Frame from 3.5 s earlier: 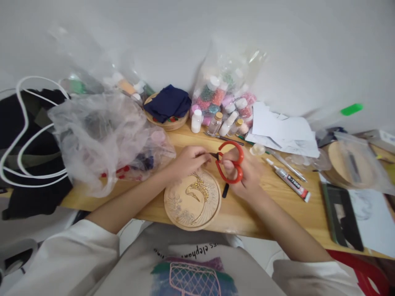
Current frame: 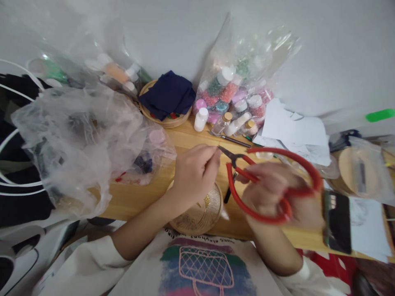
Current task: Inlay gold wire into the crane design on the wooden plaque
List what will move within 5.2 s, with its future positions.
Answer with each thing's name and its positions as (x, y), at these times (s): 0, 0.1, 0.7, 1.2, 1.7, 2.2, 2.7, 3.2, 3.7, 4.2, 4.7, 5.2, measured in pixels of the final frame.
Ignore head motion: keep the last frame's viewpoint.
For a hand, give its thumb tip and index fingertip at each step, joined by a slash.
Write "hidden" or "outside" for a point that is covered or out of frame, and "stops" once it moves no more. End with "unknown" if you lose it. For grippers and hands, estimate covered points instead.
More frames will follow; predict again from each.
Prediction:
red-handled scissors: hidden (235, 152) (236, 139) (270, 173) (246, 185) (282, 198) stops
small piece of gold wire: (218, 147) (210, 147) hidden hidden (251, 195) (264, 198) (269, 198) (267, 198) (270, 203) (267, 205) (270, 209) (262, 202)
left hand: (217, 151)/(214, 170) (210, 149)/(208, 165) (197, 148)/(201, 153) (201, 158)/(201, 164) (244, 185)/(253, 197) (269, 204)/(278, 209) (267, 209)/(273, 215) (263, 216)/(278, 213) (271, 220)/(281, 222) (265, 206)/(262, 233) (267, 210)/(281, 237) (260, 206)/(251, 221)

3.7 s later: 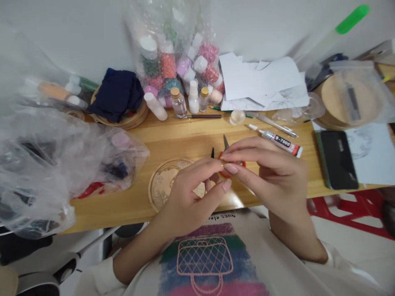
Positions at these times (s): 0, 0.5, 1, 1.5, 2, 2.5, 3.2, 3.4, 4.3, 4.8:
small piece of gold wire: (223, 164) (221, 166) (220, 170) (221, 166) (223, 168) (225, 171) (224, 168) (221, 169) (225, 172) (222, 170)
left hand: (230, 180)/(239, 178) (217, 168)/(225, 196) (220, 172)/(237, 194) (219, 171)/(217, 188) (216, 173)/(217, 189) (219, 178)/(220, 191) (217, 172)/(223, 193) (217, 170)/(227, 189) (220, 173)/(227, 182) (219, 171)/(224, 181)
right hand: (224, 165)/(221, 162) (225, 169)/(219, 167) (224, 171)/(224, 172) (226, 168)/(222, 173) (229, 170)/(226, 177) (233, 171)/(228, 180) (226, 171)/(220, 173) (223, 171)/(223, 171) (224, 173)/(228, 172) (218, 179)/(225, 175)

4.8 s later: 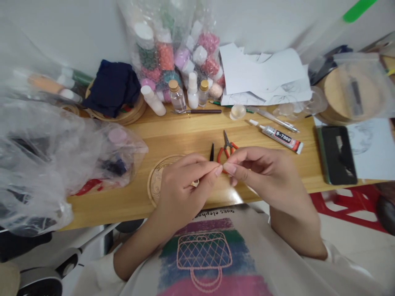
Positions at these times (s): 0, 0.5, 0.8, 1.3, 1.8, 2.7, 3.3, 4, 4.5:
small piece of gold wire: (222, 166) (220, 170) (225, 171) (227, 170) (227, 166) (226, 166) (226, 169) (226, 174) (228, 172)
left hand: (219, 167)/(225, 177) (216, 166)/(229, 175) (223, 170)/(232, 166) (236, 175)/(237, 166) (229, 172)/(232, 165) (228, 166)/(225, 171) (229, 170)/(226, 175) (235, 168)/(223, 176) (220, 159)/(216, 174)
right hand: (218, 175)/(225, 171) (221, 172)/(224, 177) (226, 171)/(228, 176) (227, 167)/(225, 175) (229, 163)/(226, 174) (227, 163)/(226, 171) (226, 171)/(227, 172) stops

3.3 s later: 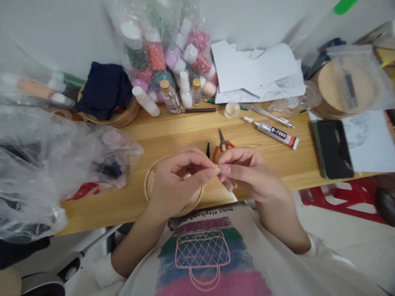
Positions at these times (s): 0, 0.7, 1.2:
left hand: (221, 169)/(218, 174) (225, 167)/(215, 175) (210, 158)/(209, 173)

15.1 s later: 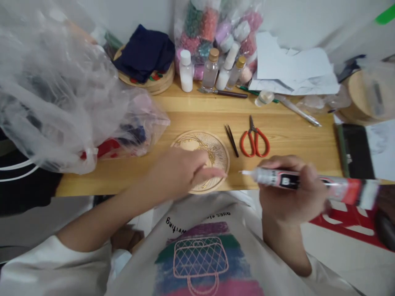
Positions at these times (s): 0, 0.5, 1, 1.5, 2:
B-7000 glue tube: (312, 185) (261, 152) (254, 151) (253, 151) (257, 153)
left hand: (229, 166)/(195, 175) (220, 134)/(214, 134) stops
right hand: (300, 162)/(267, 171) (239, 135)/(238, 148) (233, 136)/(232, 151) (231, 136)/(230, 150) (234, 138)/(232, 151)

